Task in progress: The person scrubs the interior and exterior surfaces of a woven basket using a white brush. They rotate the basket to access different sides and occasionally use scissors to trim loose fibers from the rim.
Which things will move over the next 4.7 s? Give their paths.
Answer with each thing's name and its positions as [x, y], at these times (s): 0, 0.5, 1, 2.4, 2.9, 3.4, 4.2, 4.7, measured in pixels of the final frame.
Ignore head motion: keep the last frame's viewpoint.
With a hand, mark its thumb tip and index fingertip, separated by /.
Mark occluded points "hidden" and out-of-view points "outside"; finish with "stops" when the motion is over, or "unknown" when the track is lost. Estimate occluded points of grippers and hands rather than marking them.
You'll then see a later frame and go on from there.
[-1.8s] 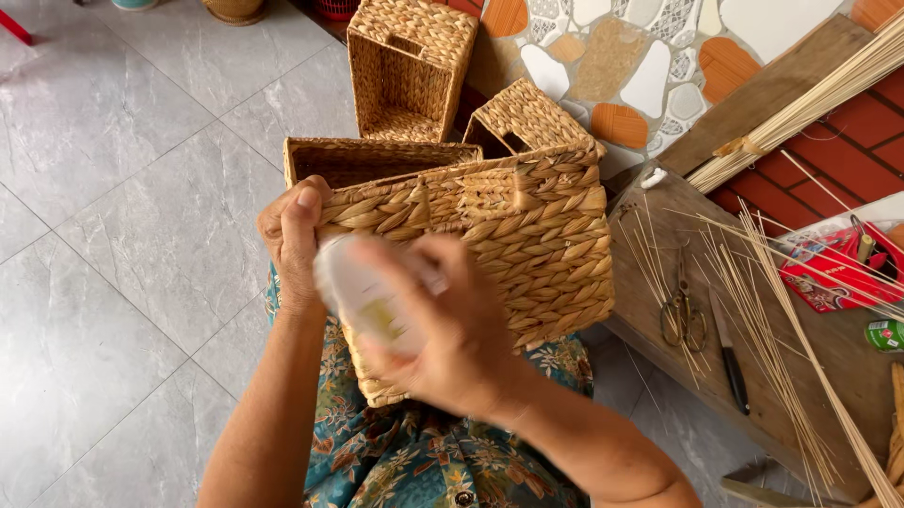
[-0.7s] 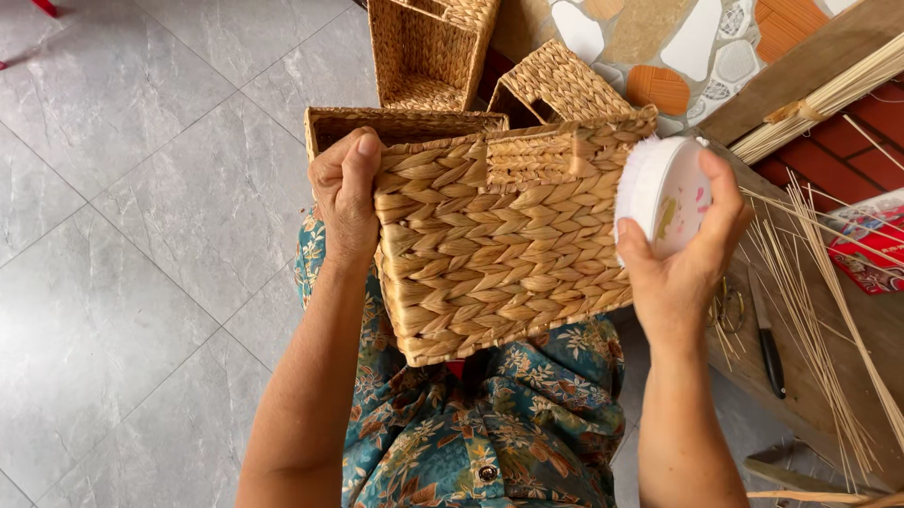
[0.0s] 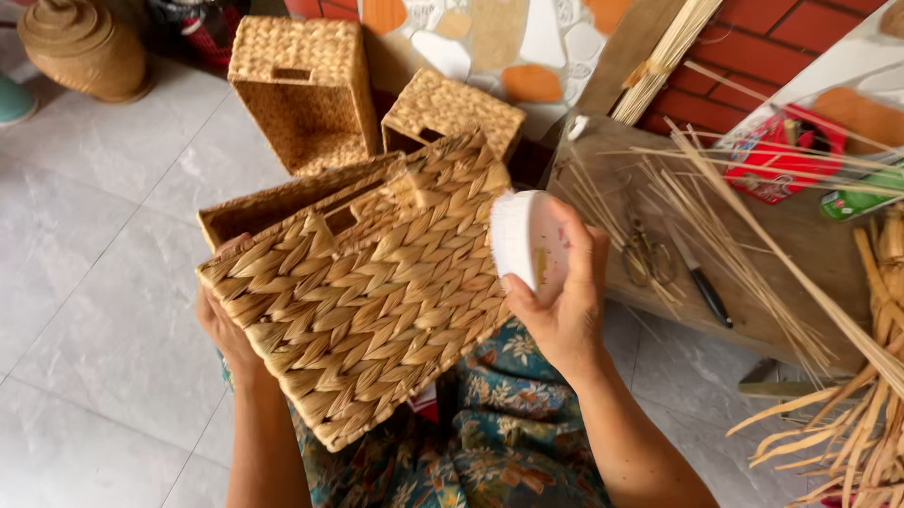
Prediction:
large woven rectangular basket: [364, 282] [456, 211] [456, 199] [339, 313] [331, 302] stops
white oval scrub brush: [530, 247] [583, 201] [588, 183] [498, 278] [448, 224] [268, 273] [341, 272] [322, 331]
left hand: [213, 281]/[242, 263] [304, 257]/[299, 269] [310, 261]/[335, 280] [197, 348]/[172, 326] [194, 347]/[176, 318] [203, 348]/[183, 319] stops
right hand: [504, 273]/[558, 205] [564, 227]/[616, 166] [574, 208]/[621, 151] [484, 285]/[497, 245] [430, 240]/[446, 193] [274, 299]/[252, 251] [339, 300]/[327, 250] [318, 357]/[309, 309]

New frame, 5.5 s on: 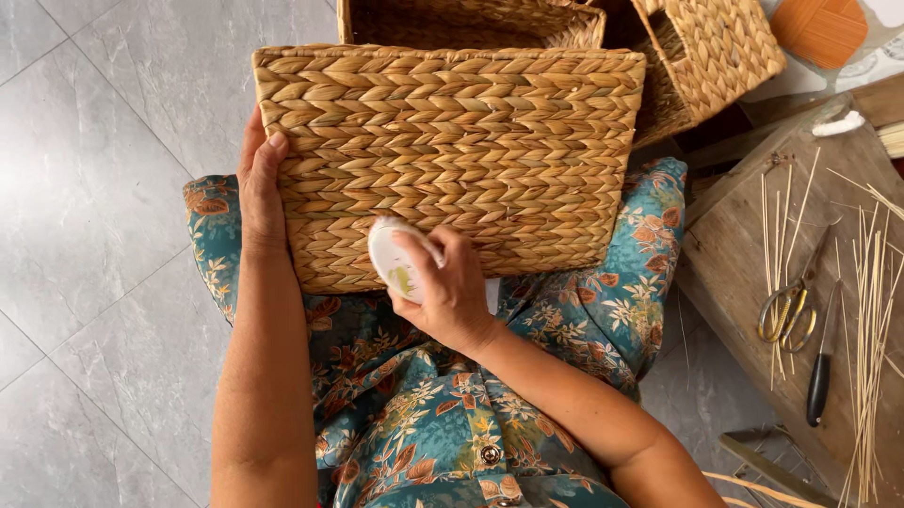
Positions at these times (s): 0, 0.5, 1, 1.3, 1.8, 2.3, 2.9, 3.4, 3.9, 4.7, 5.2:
large woven rectangular basket: [446, 167] [440, 163] [407, 160] [449, 153] [459, 159] [465, 160] [464, 158] [459, 162] [426, 168] [441, 173] [451, 170]
white oval scrub brush: [401, 260] [729, 247] [742, 271] [743, 270] [743, 270] [743, 270] [743, 270] [743, 270] [743, 270] [738, 238] [481, 85]
brass-handled metal scissors: [797, 294] [797, 294] [797, 294] [808, 305] [823, 329] [677, 285] [511, 211] [507, 216] [807, 293] [775, 305] [775, 305]
left hand: [279, 136]/[270, 93] [281, 136]/[274, 103] [253, 152]/[258, 134] [292, 170]/[293, 150] [469, 188]/[466, 176] [468, 174]/[458, 168] [459, 170]/[460, 164] [466, 157]/[458, 153] [186, 160]/[174, 138] [260, 131]/[288, 110] [241, 132]/[264, 93]
right hand: [400, 277]/[411, 224] [684, 254]/[756, 231] [718, 272]/[772, 264] [785, 323]/[820, 313] [823, 331]/[829, 323] [664, 297]/[695, 257] [533, 250]/[531, 198] [528, 254]/[530, 203] [782, 305]/[827, 298] [708, 240]/[767, 223] [466, 114]/[515, 56]

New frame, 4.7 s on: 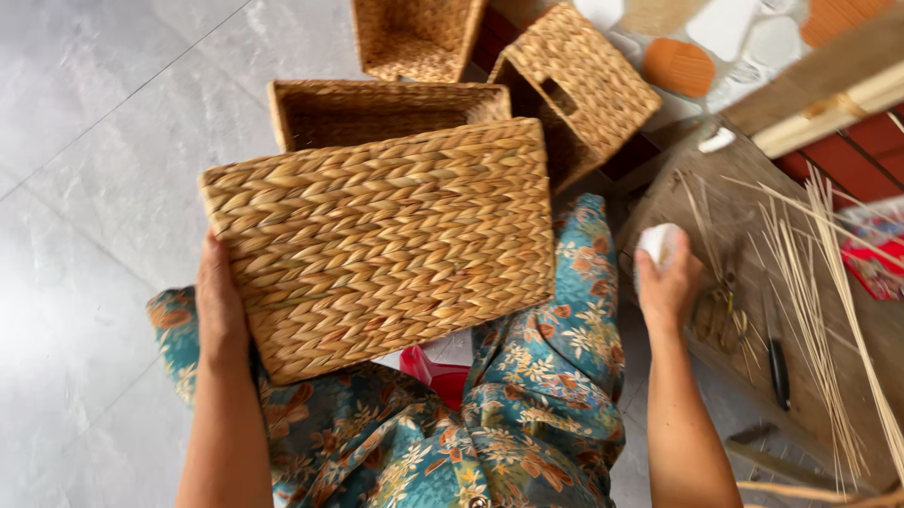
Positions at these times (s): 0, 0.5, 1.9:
white oval scrub brush: [658, 247] [393, 168] [493, 155]
left hand: [207, 240]/[233, 216] [189, 245]/[208, 207] [225, 251]/[208, 211]
right hand: [638, 254]/[681, 229] [392, 191]/[418, 140] [491, 166]/[526, 118]

